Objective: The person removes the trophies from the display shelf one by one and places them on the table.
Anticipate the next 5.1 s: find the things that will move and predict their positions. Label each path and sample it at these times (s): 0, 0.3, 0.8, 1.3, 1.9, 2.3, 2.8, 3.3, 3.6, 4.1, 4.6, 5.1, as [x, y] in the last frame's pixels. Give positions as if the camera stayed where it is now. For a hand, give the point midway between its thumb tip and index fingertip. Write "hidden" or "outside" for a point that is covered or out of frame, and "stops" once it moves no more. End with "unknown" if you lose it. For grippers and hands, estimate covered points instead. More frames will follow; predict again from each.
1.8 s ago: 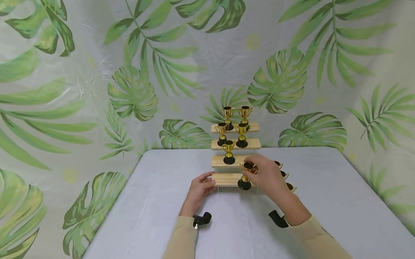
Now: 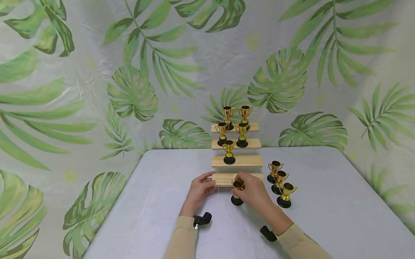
right hand: [236, 187] [236, 187] [236, 187] [236, 187] [236, 184] [236, 181] [236, 172] [235, 160] [233, 154] [230, 146] [229, 144] [228, 143]

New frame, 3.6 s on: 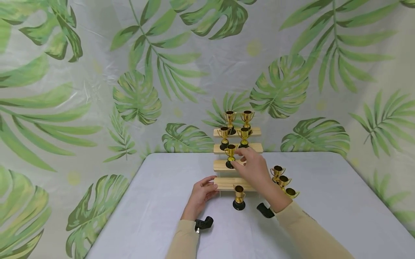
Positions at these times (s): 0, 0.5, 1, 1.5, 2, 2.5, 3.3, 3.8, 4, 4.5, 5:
small gold trophy with black base: [231, 157] [231, 157] [231, 157] [231, 157] [231, 157] [231, 158] [232, 158] [233, 157] [234, 158] [236, 158] [239, 159]
right hand: [235, 157] [232, 149] [231, 147] [230, 147] [229, 149] [229, 150] [230, 149] [231, 150] [232, 149] [234, 150] [237, 152]

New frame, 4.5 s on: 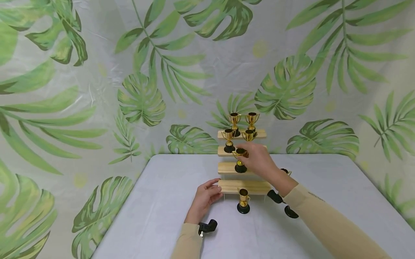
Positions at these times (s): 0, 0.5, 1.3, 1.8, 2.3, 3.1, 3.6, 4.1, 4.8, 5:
small gold trophy with black base: [241, 160] [244, 162] [252, 164] [256, 170] [258, 179] [260, 192] [259, 198] stops
right hand: [238, 152] [241, 154] [251, 156] [255, 161] [258, 170] [260, 184] [258, 189] stops

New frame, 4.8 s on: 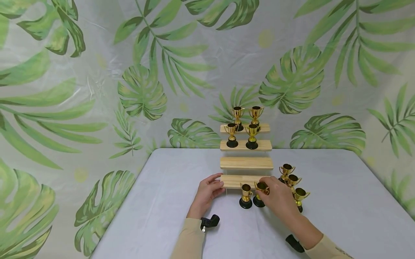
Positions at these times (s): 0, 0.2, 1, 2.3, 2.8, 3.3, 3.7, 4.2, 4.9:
right hand: [259, 186] [260, 187] [260, 186] [260, 172] [263, 159] [262, 148] [260, 139] [257, 128] [253, 124]

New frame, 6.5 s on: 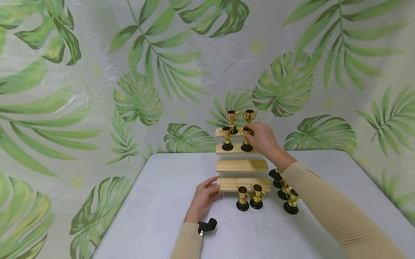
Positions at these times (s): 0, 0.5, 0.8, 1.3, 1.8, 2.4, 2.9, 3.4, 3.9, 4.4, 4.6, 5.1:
small gold trophy with black base: [247, 140] [248, 139] [247, 139] [248, 140] [251, 141] [256, 147] [257, 152] [257, 160] [257, 172] [259, 187] [259, 194] [262, 205]
right hand: [245, 131] [246, 131] [245, 131] [245, 132] [249, 133] [254, 137] [255, 143] [255, 151] [255, 164] [256, 177] [256, 184] [259, 197]

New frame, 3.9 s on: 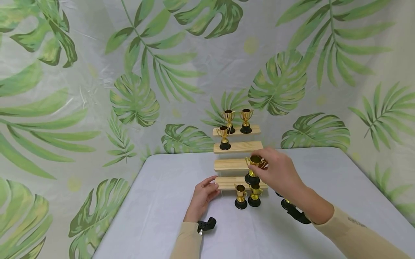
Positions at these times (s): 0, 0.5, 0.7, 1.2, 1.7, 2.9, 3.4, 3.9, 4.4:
small gold trophy with black base: [254, 170] [256, 184] [256, 191] [259, 202] [260, 209] stops
right hand: [252, 162] [253, 175] [253, 182] [256, 194] [257, 201] [256, 203] [258, 201] [259, 196] [259, 186]

